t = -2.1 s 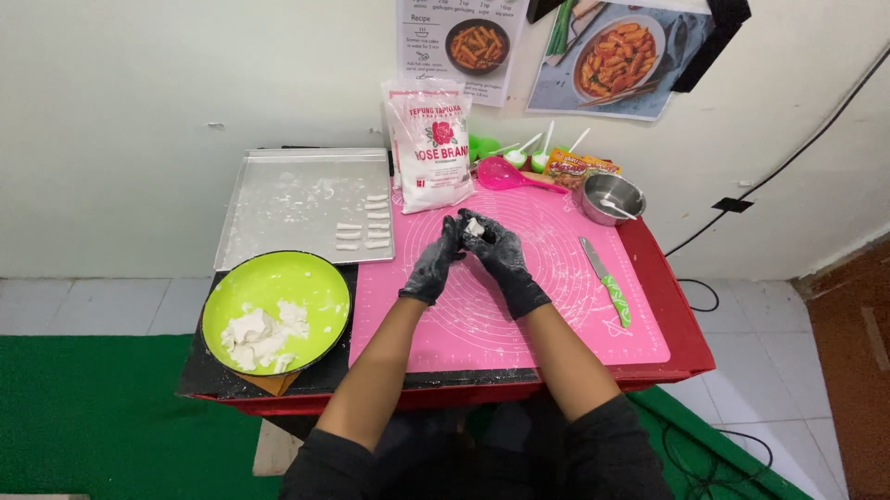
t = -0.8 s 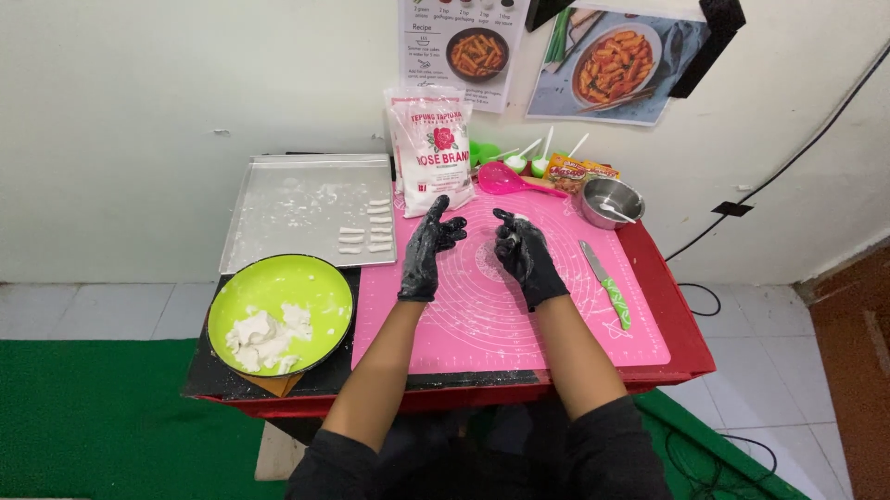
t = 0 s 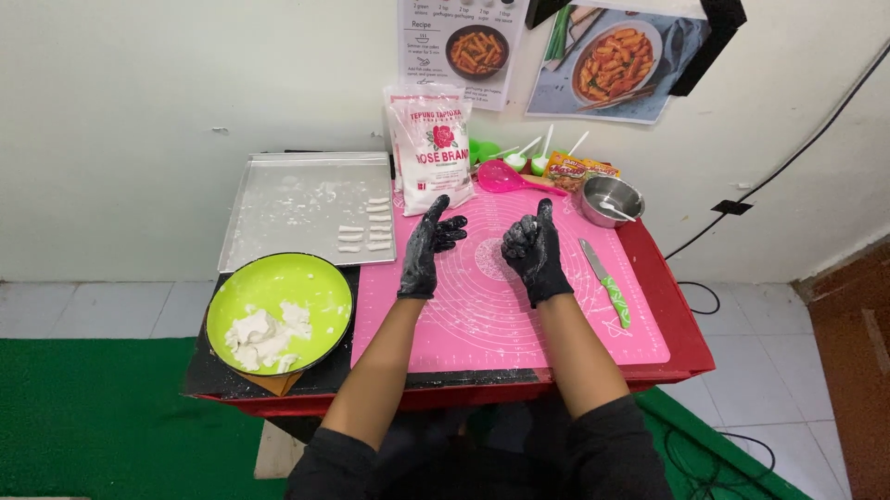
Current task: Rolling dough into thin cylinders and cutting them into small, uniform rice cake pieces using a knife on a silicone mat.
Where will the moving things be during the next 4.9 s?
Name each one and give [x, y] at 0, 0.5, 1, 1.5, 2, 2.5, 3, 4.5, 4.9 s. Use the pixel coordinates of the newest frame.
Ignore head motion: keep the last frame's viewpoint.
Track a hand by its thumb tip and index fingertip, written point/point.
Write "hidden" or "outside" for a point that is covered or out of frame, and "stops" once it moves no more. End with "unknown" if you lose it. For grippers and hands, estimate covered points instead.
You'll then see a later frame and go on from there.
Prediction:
white dough piece: [518, 229] [519, 231] [520, 234] [512, 244] [516, 250] [515, 252] [500, 254] hidden hidden
left hand: [427, 219]/[440, 196] [423, 216]/[439, 197] [421, 215]/[438, 196] [423, 214]/[440, 198] [419, 214]/[440, 197] [420, 213]/[441, 197] [412, 212]/[436, 195] [402, 209]/[428, 192] [404, 208]/[427, 192]
right hand: [549, 202]/[533, 238] [523, 203]/[517, 222] [531, 201]/[515, 216] [520, 208]/[512, 207] [518, 227]/[511, 213] [512, 255]/[502, 234] [499, 244]/[499, 234] [479, 295]/[482, 263] [468, 247]/[476, 224]

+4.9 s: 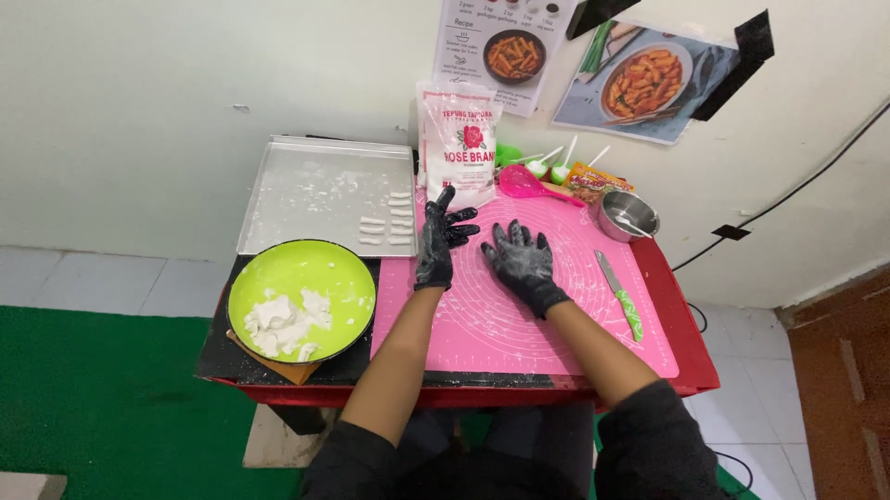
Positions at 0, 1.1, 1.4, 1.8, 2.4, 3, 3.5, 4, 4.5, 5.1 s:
right hand: [485, 247]/[493, 224] [492, 319]/[493, 281] [491, 311]/[493, 275] [480, 238]/[499, 210] [483, 263]/[490, 230] [487, 292]/[493, 256] [485, 224]/[506, 200] [479, 277]/[485, 244] [479, 280]/[483, 247] [480, 224]/[490, 206]

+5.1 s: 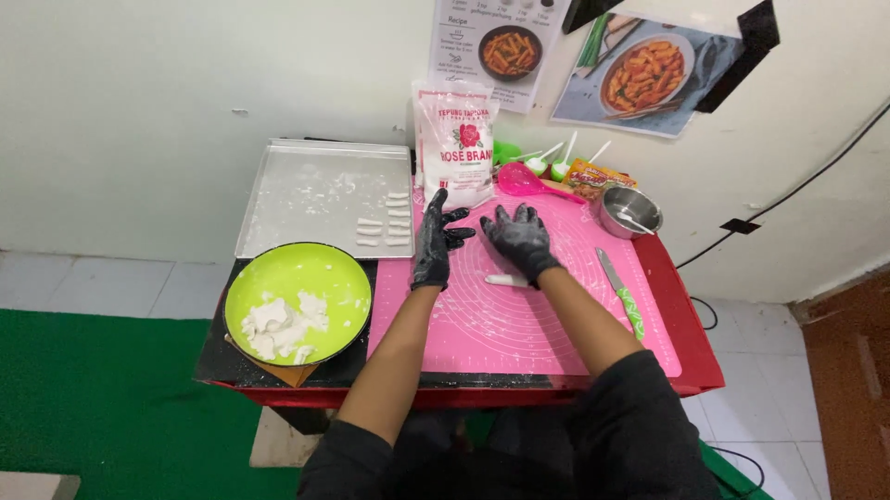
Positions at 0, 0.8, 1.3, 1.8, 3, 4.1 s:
white dough piece: [508, 281] [503, 275] [500, 271] hidden [487, 290] [509, 275]
right hand: [475, 226]/[485, 206] [478, 285]/[487, 250] [473, 217]/[493, 196] [480, 275]/[491, 244] [478, 275]/[485, 229] [475, 211]/[492, 194]

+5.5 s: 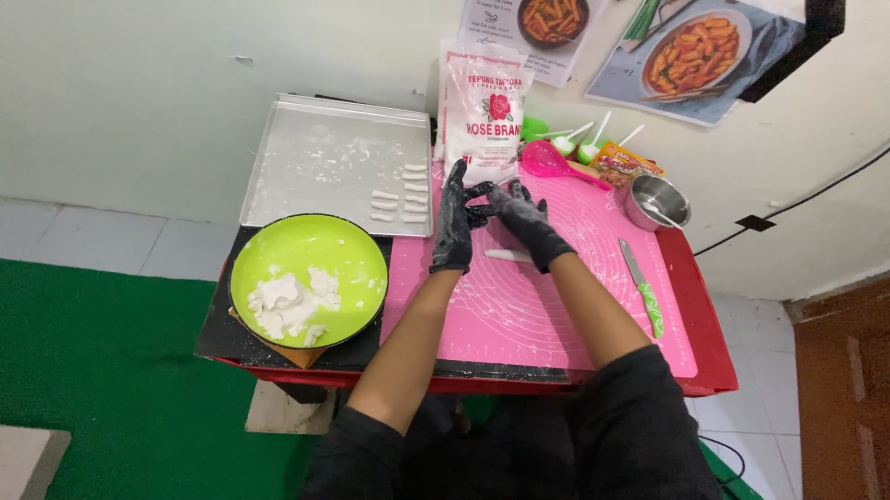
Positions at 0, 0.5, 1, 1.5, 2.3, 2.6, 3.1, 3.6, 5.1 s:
white dough piece: [512, 256] [529, 259] [529, 259] [529, 259] [529, 259] [529, 259] [529, 259] [537, 258] [547, 262]
green-handled knife: [642, 285] [643, 284] [632, 284] [542, 287] [535, 291] [535, 291] [533, 291] [528, 291] [641, 296]
left hand: [456, 180]/[458, 161] [510, 220]/[504, 218] [519, 230]/[523, 232] [519, 205]/[520, 235] [505, 200]/[520, 221] [503, 197]/[518, 216] [506, 203]/[520, 213] [517, 218]/[534, 216] [530, 243]/[520, 255]
right hand: [483, 216]/[485, 185] [641, 257]/[649, 247] [617, 286]/[626, 286] [529, 302]/[532, 293] [522, 307]/[527, 298] [524, 307]/[528, 299] [522, 306]/[525, 298] [521, 303]/[523, 296] [634, 302]/[644, 294]

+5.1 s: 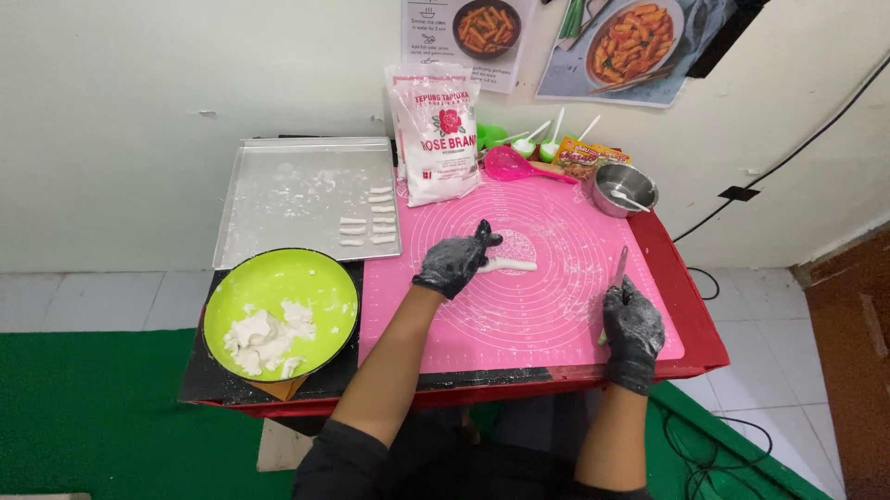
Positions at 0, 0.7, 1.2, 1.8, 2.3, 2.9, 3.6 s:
short white dough cylinder: [485, 267] [477, 284] [466, 278] [459, 276] [433, 282] [427, 302] [427, 302]
left hand: [491, 248]/[487, 261] [489, 227]/[493, 255] [434, 208]/[479, 209] [430, 206]/[468, 203] [372, 200]/[439, 189] stops
right hand: [612, 291]/[622, 282] [616, 290]/[628, 280] [492, 284]/[490, 256] [461, 289]/[466, 274] [435, 284]/[432, 269] [485, 245]/[497, 215] [465, 216]/[479, 181]

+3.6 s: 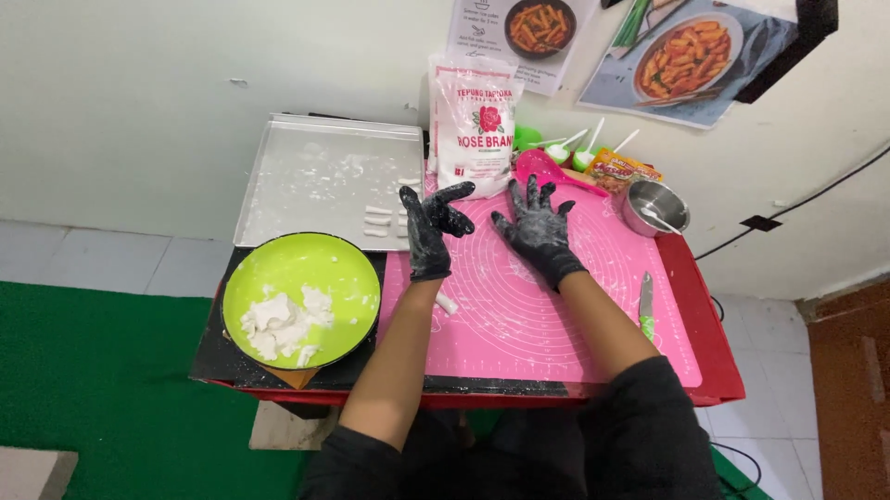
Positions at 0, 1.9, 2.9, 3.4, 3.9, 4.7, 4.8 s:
white dough piece: hidden [533, 285] [532, 298] [532, 306] [521, 262] stops
right hand: [493, 218]/[511, 184] [547, 255]/[547, 231] [501, 274]/[504, 234] [533, 293]/[530, 270] [491, 211]/[512, 186] [524, 306]/[524, 267] [518, 283]/[519, 247]

